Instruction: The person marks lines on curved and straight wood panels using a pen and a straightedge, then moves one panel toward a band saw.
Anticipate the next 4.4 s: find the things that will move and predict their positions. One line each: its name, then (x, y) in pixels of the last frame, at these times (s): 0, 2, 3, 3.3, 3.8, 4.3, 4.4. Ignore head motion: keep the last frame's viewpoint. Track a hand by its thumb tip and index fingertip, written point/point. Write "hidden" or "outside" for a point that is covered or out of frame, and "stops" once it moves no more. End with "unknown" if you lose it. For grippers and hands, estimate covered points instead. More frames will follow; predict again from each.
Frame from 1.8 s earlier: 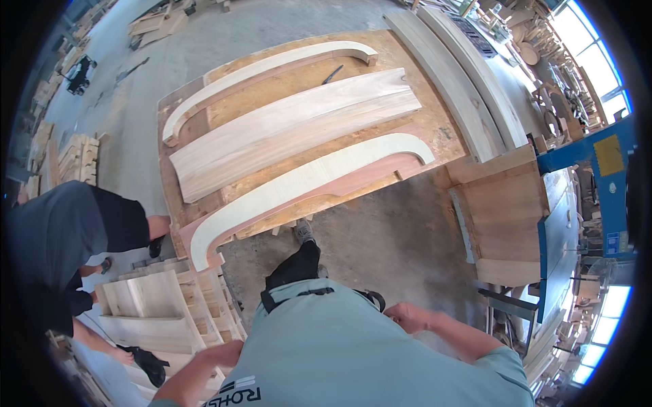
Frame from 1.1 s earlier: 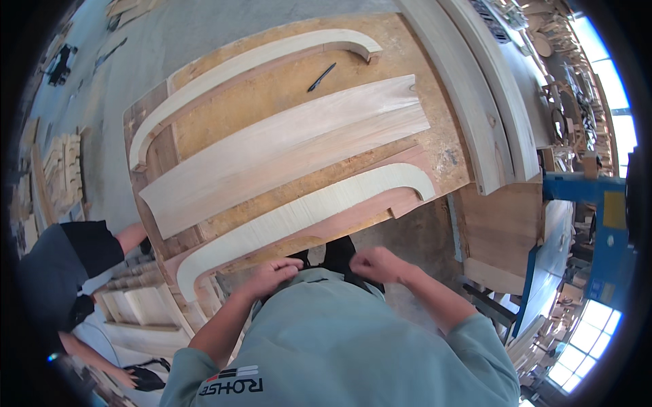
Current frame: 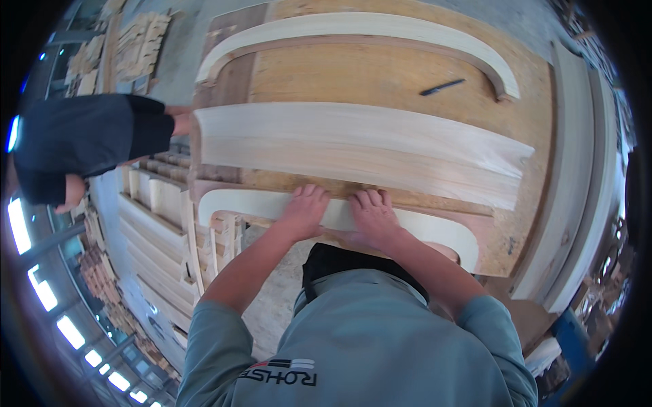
pale curved plywood template: (338, 215) (309, 190) (344, 181) (342, 183) stops
left hand: (321, 225)/(328, 197) (303, 197)/(304, 189) (227, 220)/(227, 216) (227, 221)/(227, 217) (227, 221)/(226, 217) (237, 227)/(235, 220) (254, 219)/(256, 213)
right hand: (348, 231)/(354, 197) (370, 219)/(367, 182) (372, 212)/(373, 177) (369, 217)/(371, 178) stops

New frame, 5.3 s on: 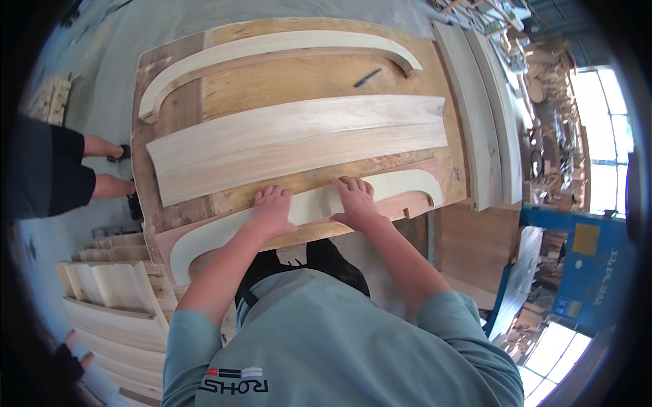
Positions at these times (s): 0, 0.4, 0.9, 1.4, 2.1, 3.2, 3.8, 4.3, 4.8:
pale curved plywood template: (309, 207) (326, 196) (304, 190) (302, 187) (287, 194) (317, 210) (321, 204) (326, 192) (327, 191)
black pen: (367, 77) (367, 77) (367, 77) (367, 77) (367, 77) (337, 87) (417, 79) (393, 212) (408, 200)
left hand: (294, 229)/(289, 195) (289, 225)/(287, 189) (270, 222)/(272, 187) (267, 219)/(269, 184) (259, 226)/(264, 191) (282, 235)/(279, 206) (282, 234)/(282, 196) (281, 221)/(320, 192) (279, 214)/(319, 189)
right hand: (335, 215)/(336, 181) (421, 216)/(429, 205) (432, 208)/(431, 204) (431, 205)/(429, 202) (428, 206)/(426, 203) (349, 78)/(345, 80) (419, 90)/(418, 87) (392, 211)/(392, 208) (406, 198)/(406, 192)

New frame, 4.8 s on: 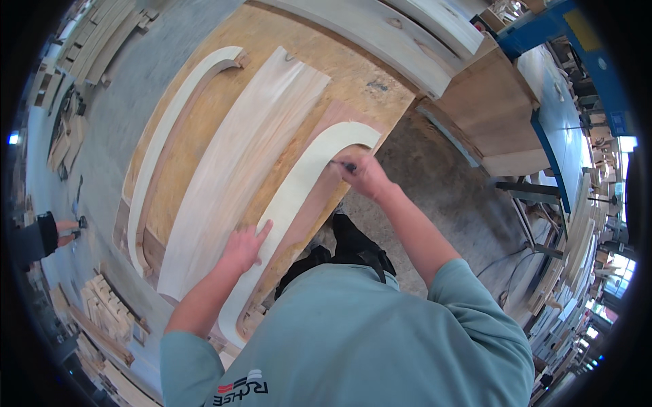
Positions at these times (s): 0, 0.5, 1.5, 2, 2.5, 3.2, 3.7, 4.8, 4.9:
pale curved plywood template: (278, 216) (280, 212) (276, 216) (283, 217) (300, 219) (291, 224) (289, 228) (294, 221) (286, 228)
black pen: (345, 166) (364, 160) (405, 178) (376, 115) (334, 120) (286, 184) (265, 213) (374, 121) (384, 127)
left hand: (258, 263)/(269, 222) (259, 262)/(270, 223) (257, 265)/(267, 223) (259, 270)/(269, 236) (261, 266)/(275, 239) (260, 252)/(278, 232) (265, 246)/(282, 226) (257, 271)/(269, 241) (256, 275)/(266, 242)
right hand: (338, 169)/(336, 162) (360, 158)/(361, 154) (400, 177)/(401, 173) (369, 115)/(368, 116) (328, 121)/(329, 122) (277, 188)/(282, 189) (260, 216)/(268, 214) (369, 122)/(367, 124) (379, 127)/(377, 128)

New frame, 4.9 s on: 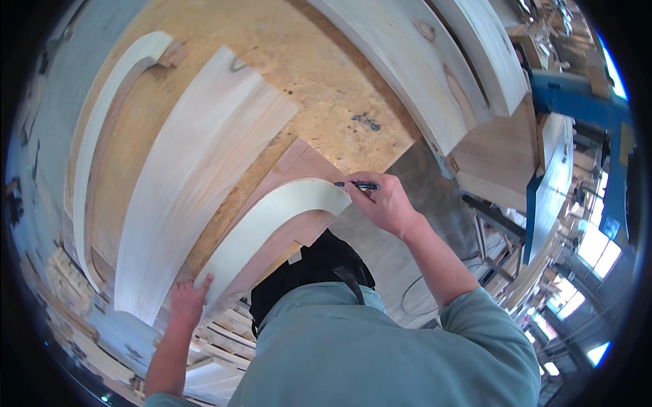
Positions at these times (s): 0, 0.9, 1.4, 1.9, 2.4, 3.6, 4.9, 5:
pale curved plywood template: (230, 252) (216, 254) (233, 257) (209, 290) (200, 301) (195, 299) (210, 296) (211, 294)
black pen: (359, 185) (379, 201) (330, 204) (185, 287) (172, 342) (171, 331) (188, 293) (196, 284)
left hand: (203, 301)/(210, 274) (199, 300)/(205, 274) (202, 287)/(219, 270) (213, 286)/(206, 276) (205, 305)/(196, 297) (205, 303)/(193, 294) (227, 315)/(202, 304) (227, 315)/(202, 304)
right hand: (351, 189)/(349, 185) (372, 199)/(371, 195) (319, 203)/(317, 193) (183, 287)/(179, 282) (176, 346)/(176, 343) (174, 334)/(175, 330) (187, 298)/(188, 291) (194, 288)/(195, 281)

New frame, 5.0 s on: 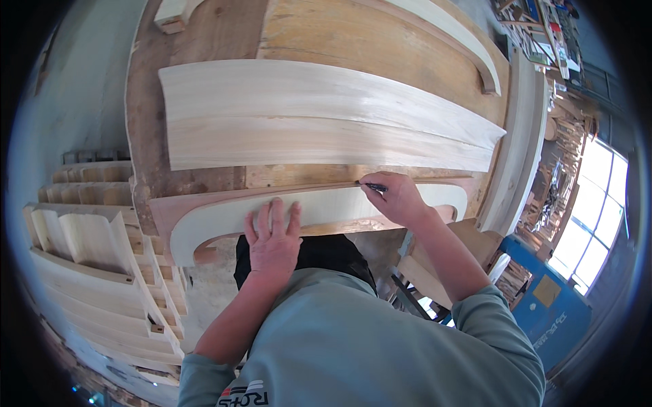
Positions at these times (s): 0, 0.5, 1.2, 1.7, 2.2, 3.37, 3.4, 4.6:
pale curved plywood template: (326, 206) (337, 204) (335, 200) (368, 193) (366, 188) (372, 173) (370, 174) (343, 187)
black pen: (373, 186) (357, 184) (372, 175) (439, 212) (429, 226) (429, 210) (428, 210) (317, 226)
left hand: (297, 240)/(297, 207) (289, 241)/(288, 205) (276, 239)/(279, 203) (334, 204)/(337, 180) (340, 189)/(336, 173) (298, 186)/(344, 176) (297, 185)/(343, 175) (222, 175)/(269, 177)
right hand: (364, 188)/(361, 182) (353, 188)/(353, 183) (368, 174)/(369, 174) (436, 210)/(432, 206) (427, 225)/(423, 221) (426, 207)/(424, 202) (427, 207)/(426, 203) (314, 222)/(321, 215)

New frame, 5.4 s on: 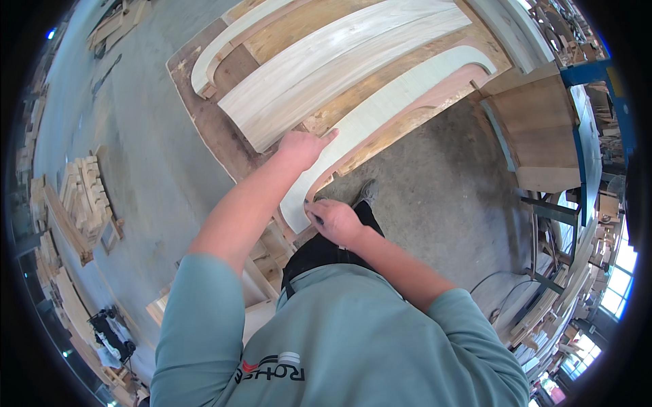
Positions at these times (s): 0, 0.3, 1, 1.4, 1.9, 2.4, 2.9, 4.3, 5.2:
pale curved plywood template: (365, 118) (365, 117) (368, 116) (370, 116) (365, 117) (378, 104) (382, 85) (329, 3) (337, 3)
black pen: (316, 218) (322, 221) (328, 227) (328, 227) (343, 223) (444, 230) (461, 215) (493, 122) (503, 155)
left hand: (308, 147)/(336, 131) (313, 144)/(337, 131) (327, 139)/(340, 130) (333, 138)/(339, 132) (328, 139)/(338, 132) (308, 142)/(328, 131) (305, 164)/(310, 125) (301, 32)/(294, 3) (316, 21)/(308, 3)
right hand: (311, 218)/(311, 211) (316, 225)/(315, 218) (322, 228)/(320, 223) (324, 229)/(322, 223) (336, 227)/(335, 221) (439, 223)/(440, 231) (460, 207)/(460, 216) (489, 119)/(489, 128) (499, 148)/(498, 155)

